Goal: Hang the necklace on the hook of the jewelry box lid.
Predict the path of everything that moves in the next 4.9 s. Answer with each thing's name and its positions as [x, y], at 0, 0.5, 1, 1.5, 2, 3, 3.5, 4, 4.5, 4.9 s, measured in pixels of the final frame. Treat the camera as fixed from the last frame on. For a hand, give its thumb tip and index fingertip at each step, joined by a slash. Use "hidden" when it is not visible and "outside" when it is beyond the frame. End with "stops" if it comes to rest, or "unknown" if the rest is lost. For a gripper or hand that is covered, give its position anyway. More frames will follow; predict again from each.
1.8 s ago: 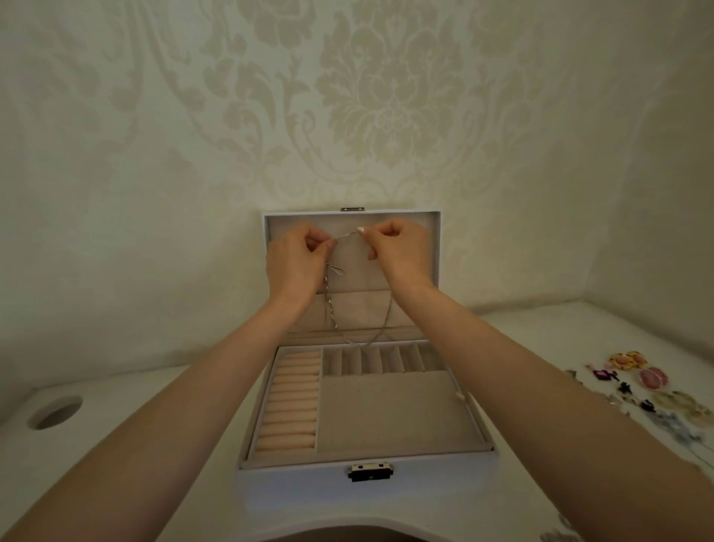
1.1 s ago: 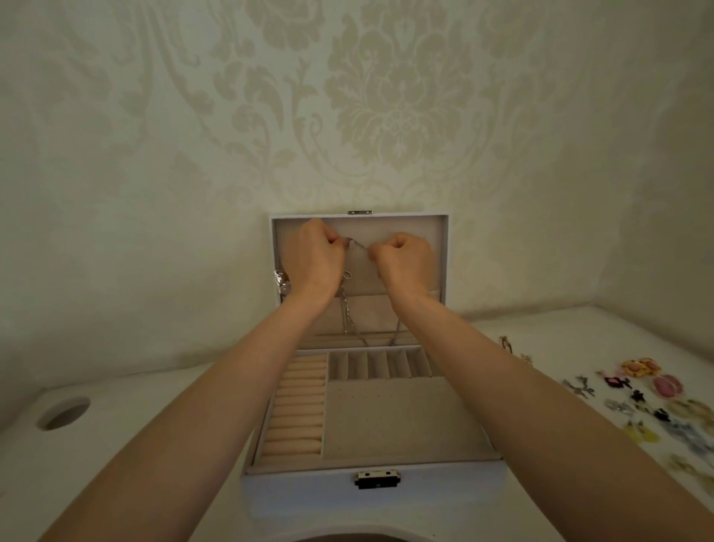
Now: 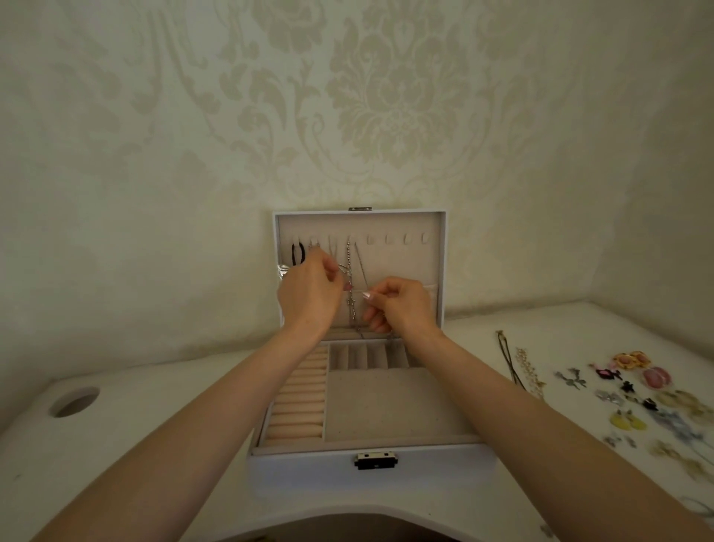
silver chain necklace: [354, 291] [355, 271] [359, 276] [368, 318] [363, 302] [381, 280] [365, 288] [367, 293] [380, 287] [386, 286]
left hand: [336, 270]/[333, 266] [349, 272]/[343, 271] [330, 258]/[325, 262] [357, 286]/[359, 273] [358, 282]/[364, 297] [374, 278]/[385, 297] [368, 277]/[372, 295] [369, 251]/[364, 287] [367, 295]/[372, 303] [376, 278]/[377, 299]
right hand: [368, 294]/[367, 301] [367, 260]/[363, 263] [358, 232]/[358, 236] [360, 254]/[360, 262] [381, 246]/[377, 230] [358, 224]/[353, 217] [364, 229]/[356, 228] [371, 240]/[363, 229] [390, 218]/[380, 217] [386, 227]/[381, 217]

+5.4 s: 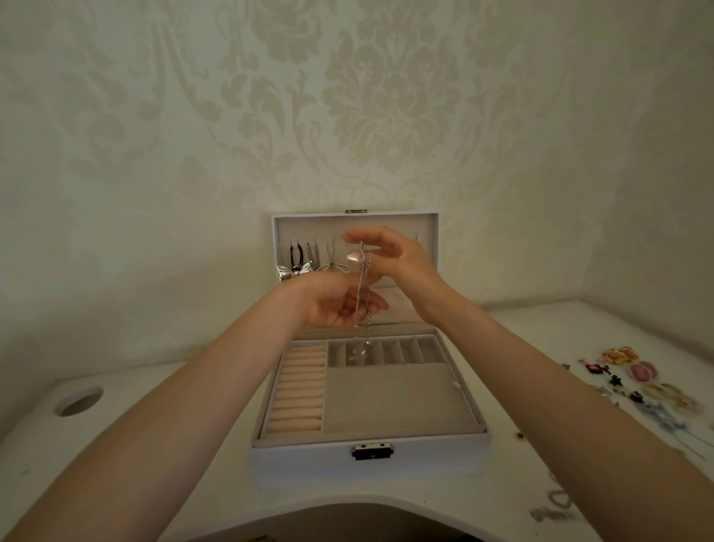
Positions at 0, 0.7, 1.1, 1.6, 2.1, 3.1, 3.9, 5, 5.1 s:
silver chain necklace: [364, 293] [370, 293] [372, 290] [368, 288] [359, 295] [360, 305] [348, 275] [353, 280] [353, 280]
left hand: [383, 276]/[385, 307] [364, 288]/[367, 296] [373, 307]/[373, 296] [367, 283]/[375, 287] [353, 270]/[360, 270] [353, 271]/[362, 262] [338, 243]/[331, 243] [335, 282]/[334, 275] [336, 292]/[338, 281]
right hand: [352, 257]/[347, 237] [370, 244]/[365, 237] [366, 240]/[363, 238] [356, 253]/[359, 237] [349, 277]/[351, 250] [359, 290]/[368, 266] [350, 246]/[352, 247] [371, 292]/[373, 286] [365, 295]/[368, 295]

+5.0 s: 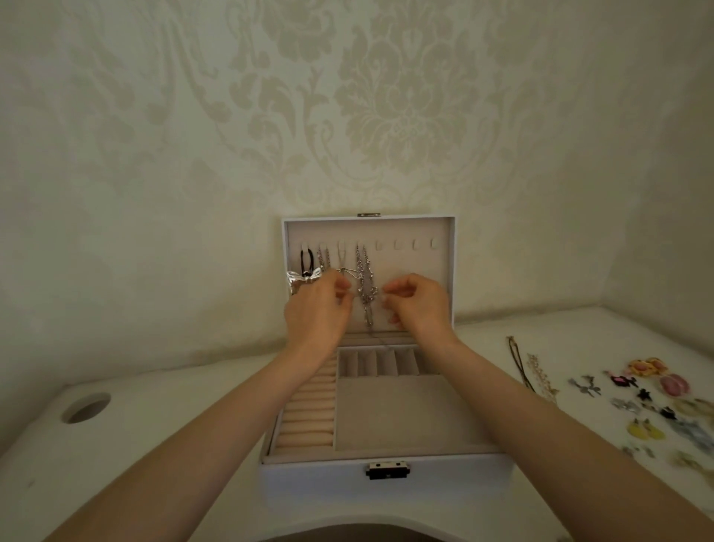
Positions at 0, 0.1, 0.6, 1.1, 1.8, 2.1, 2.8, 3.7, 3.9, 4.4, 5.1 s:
dark cord necklace with gold pendant: [518, 361] [518, 361] [518, 361] [518, 361] [518, 361] [518, 361] [518, 361] [518, 361] [590, 416] [610, 422] [602, 348]
left hand: [347, 287]/[346, 280] [347, 298]/[349, 286] [344, 317]/[351, 312] [347, 304]/[357, 296] [343, 318]/[361, 312] [341, 319]/[360, 311] [349, 307]/[364, 302] [495, 349]/[506, 353] [491, 356]/[502, 360] [494, 361]/[505, 335] [498, 335]/[501, 333]
right hand: [384, 297]/[386, 291] [377, 300]/[380, 301] [372, 323]/[374, 321] [366, 311]/[367, 321] [399, 299]/[376, 293] [375, 315]/[382, 309] [418, 295]/[399, 290] [503, 378]/[541, 377] [515, 376]/[528, 367] [503, 357]/[507, 359] [497, 296]/[493, 290]

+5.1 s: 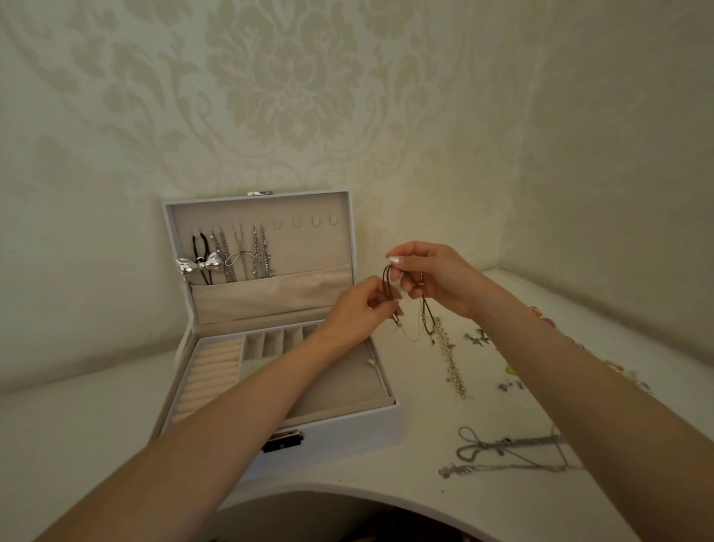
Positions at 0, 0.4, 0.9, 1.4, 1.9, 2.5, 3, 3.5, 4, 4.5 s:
dark cord necklace with gold pendant: [408, 293] [390, 274] [378, 263] [330, 270] [297, 274] [291, 285] [287, 313] [283, 303] [285, 290] [272, 302]
left hand: [396, 302]/[397, 299] [378, 278]/[388, 273] [355, 269]/[352, 260] [353, 291]/[345, 287] [330, 300]/[327, 301] [327, 279]/[325, 283] [308, 273]/[310, 271] [301, 280]/[301, 274] [338, 281]/[330, 285] [318, 278]/[320, 281]
right hand: [390, 265]/[386, 260] [386, 240]/[379, 228] [374, 236]/[367, 222] [338, 237]/[330, 226] [321, 239]/[314, 223] [325, 251]/[314, 245] [322, 284]/[314, 272] [341, 258]/[332, 250] [312, 233]/[301, 216] [303, 244]/[308, 275]

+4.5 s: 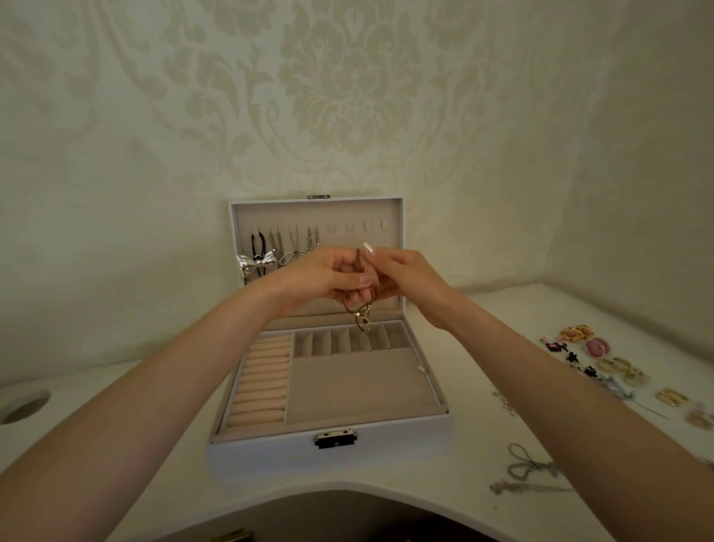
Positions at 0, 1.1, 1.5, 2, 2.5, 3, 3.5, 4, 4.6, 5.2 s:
dark cord necklace with gold pendant: [361, 304] [355, 309] [346, 301] [336, 262] [339, 268] [337, 262] [335, 264] [337, 264] [332, 254] [332, 252]
left hand: [372, 282]/[374, 285] [354, 280]/[359, 271] [340, 268]/[339, 265] [321, 220]/[313, 227] [319, 226]/[316, 231] [336, 260]/[320, 256] [335, 292]/[343, 304] [329, 283]/[329, 272] [322, 304]/[341, 272] [334, 289]/[339, 268]
right hand: [360, 248]/[363, 279] [353, 272]/[360, 249] [342, 277]/[342, 269] [337, 221]/[341, 226] [342, 229]/[342, 234] [345, 263]/[346, 259] [341, 286]/[336, 288] [339, 285]/[336, 288] [361, 275]/[359, 285] [351, 265]/[347, 256]

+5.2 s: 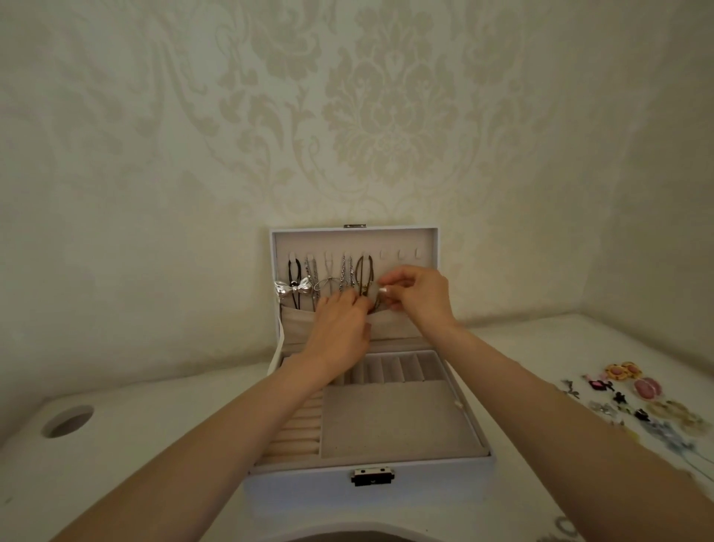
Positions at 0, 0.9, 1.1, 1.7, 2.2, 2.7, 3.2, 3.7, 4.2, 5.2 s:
gold beaded necklace: [523, 378] [523, 378] [523, 378] [543, 411] [530, 383] [503, 368] [452, 335] [442, 347] [424, 334] [438, 331]
left hand: [366, 316]/[371, 295] [366, 304]/[364, 301] [408, 323]/[406, 317] [477, 355]/[474, 352] [474, 360]/[478, 348] [458, 315]/[462, 320] [395, 288]/[401, 293] [409, 312]/[412, 292] [391, 286]/[390, 288] [404, 265]/[410, 273]
right hand: [384, 292]/[381, 284] [411, 308]/[399, 302] [436, 319]/[420, 316] [516, 394]/[537, 384] [505, 344]/[510, 343] [473, 314]/[469, 309] [463, 313]/[462, 322] [443, 306]/[436, 296] [438, 324]/[429, 312] [422, 276]/[417, 269]

